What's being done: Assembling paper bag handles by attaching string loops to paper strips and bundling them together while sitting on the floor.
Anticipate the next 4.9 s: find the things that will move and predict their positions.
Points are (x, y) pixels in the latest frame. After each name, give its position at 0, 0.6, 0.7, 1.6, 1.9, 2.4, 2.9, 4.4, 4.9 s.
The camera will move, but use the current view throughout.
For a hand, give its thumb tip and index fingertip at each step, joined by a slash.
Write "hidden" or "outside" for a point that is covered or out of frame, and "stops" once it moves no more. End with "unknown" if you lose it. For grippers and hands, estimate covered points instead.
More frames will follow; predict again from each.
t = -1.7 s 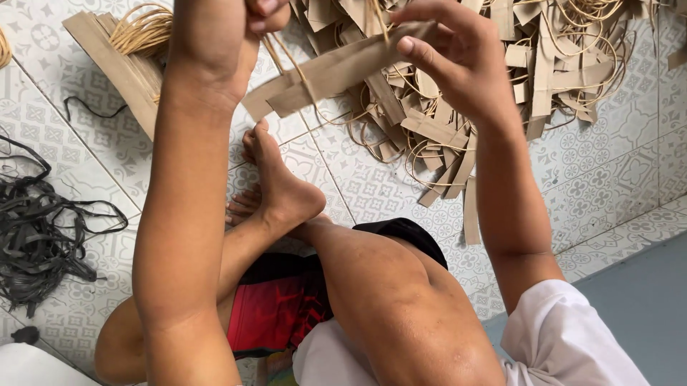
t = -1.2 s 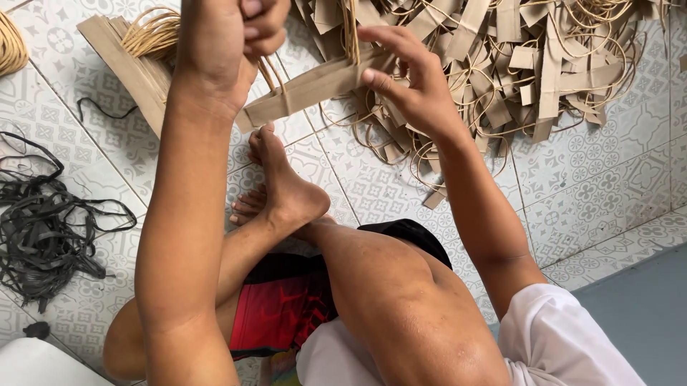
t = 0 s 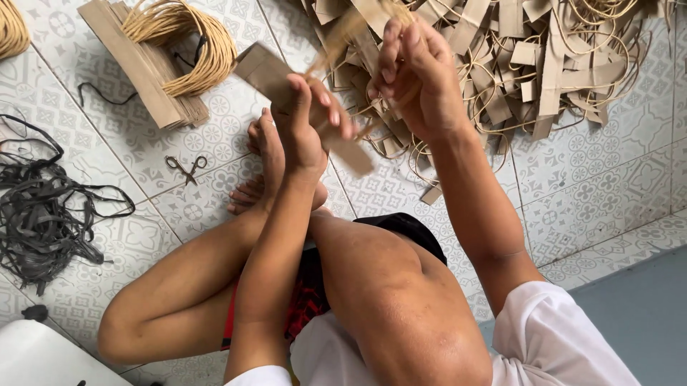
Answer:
bunch of brown paper handles with string loops: (304, 107) (297, 144) (297, 153) (278, 115) (216, 110) (112, 84) (115, 70) (139, 63) (140, 65)
left hand: (299, 80)/(321, 101) (279, 114)/(273, 58) (265, 109)/(266, 58) (231, 96)/(239, 31) (204, 94)/(172, 62) (135, 78)/(60, 58) (139, 65)/(63, 46) (184, 77)/(105, 60) (181, 77)/(111, 62)
right hand: (409, 25)/(392, 44) (379, 51)/(365, 67) (381, 56)/(361, 42) (384, 29)/(378, 60) (281, 32)/(279, 47) (157, 38)/(164, 41) (171, 30)/(152, 9) unknown

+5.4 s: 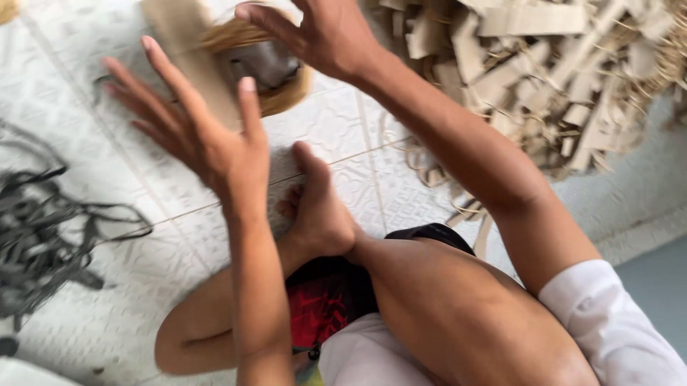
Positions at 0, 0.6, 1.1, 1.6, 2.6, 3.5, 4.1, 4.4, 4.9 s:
bunch of brown paper handles with string loops: hidden hidden hidden (601, 97) (526, 110) (488, 99) (527, 93) (551, 111) (549, 117)
single paper handle with string loop: hidden hidden hidden hidden hidden hidden (570, 117) (554, 107) hidden
left hand: (255, 79)/(161, 51) (487, 94)/(498, 80) (508, 52)/(516, 48) unknown

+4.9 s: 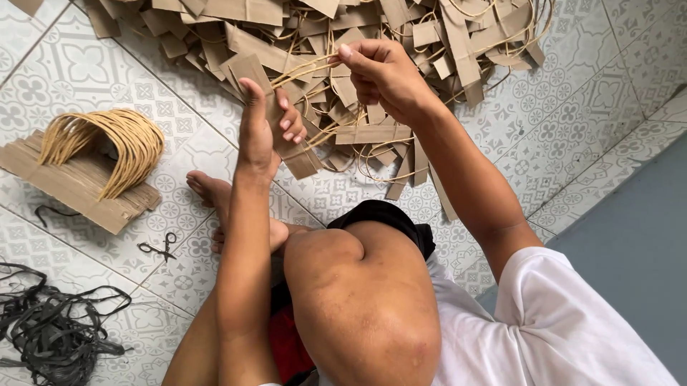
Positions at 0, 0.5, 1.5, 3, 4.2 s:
bunch of brown paper handles with string loops: (275, 116) (280, 114) (262, 96) (208, 132) (191, 138)
left hand: (242, 87)/(283, 111) (242, 91)/(282, 109) (203, 101)/(270, 76) (158, 123)/(206, 117) (138, 133)/(187, 119)
right hand: (343, 50)/(332, 65) (351, 56)/(349, 53) (359, 26)/(358, 21) (294, 53)/(289, 41) (329, 101)/(324, 103)

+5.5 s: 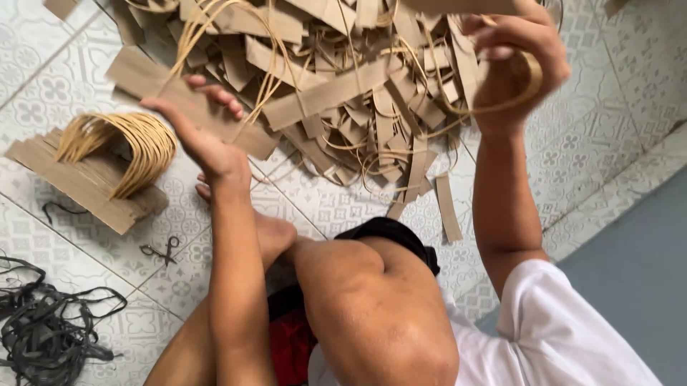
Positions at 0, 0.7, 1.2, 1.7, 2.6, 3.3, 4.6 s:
bunch of brown paper handles with string loops: (193, 103) (298, 99) (274, 98) (259, 105) (245, 104) (258, 124) (245, 107)
single paper handle with string loop: (331, 92) (298, 97) hidden hidden hidden hidden hidden
left hand: (147, 98)/(204, 69) (252, 71)/(326, 84) (286, 85)/(296, 92) (271, 99)/(275, 86) (229, 74)/(247, 68) (252, 49)/(247, 62) (286, 95)/(189, 40)
right hand: (496, 30)/(486, 23) (325, 67)/(320, 56) (348, 73)/(348, 26) (364, 37)/(372, 69) (308, 39)/(295, 31) (309, 47)/(294, 34) (320, 56)/(309, 72)

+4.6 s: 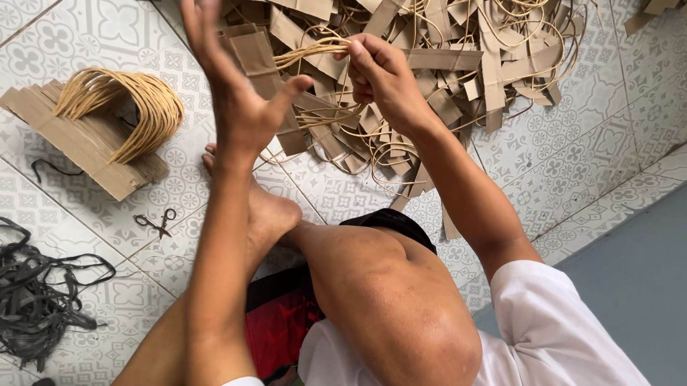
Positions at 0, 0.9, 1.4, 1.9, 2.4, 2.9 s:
bunch of brown paper handles with string loops: (268, 88) (279, 112) (239, 121) (224, 116) (264, 103) (277, 115)
single paper handle with string loop: hidden (313, 107) (313, 107) (315, 115) (352, 167) (263, 128)
left hand: (311, 80)/(219, 11) (265, 79)/(295, 96) (223, 95)/(251, 113) (190, 96)/(226, 92) (237, 80)/(276, 68) (253, 98)/(293, 92)
right hand: (353, 43)/(337, 59) (367, 42)/(374, 74) (331, 52)/(332, 55) (380, 52)/(373, 47) (423, 67)/(417, 62) (347, 86)/(361, 41)

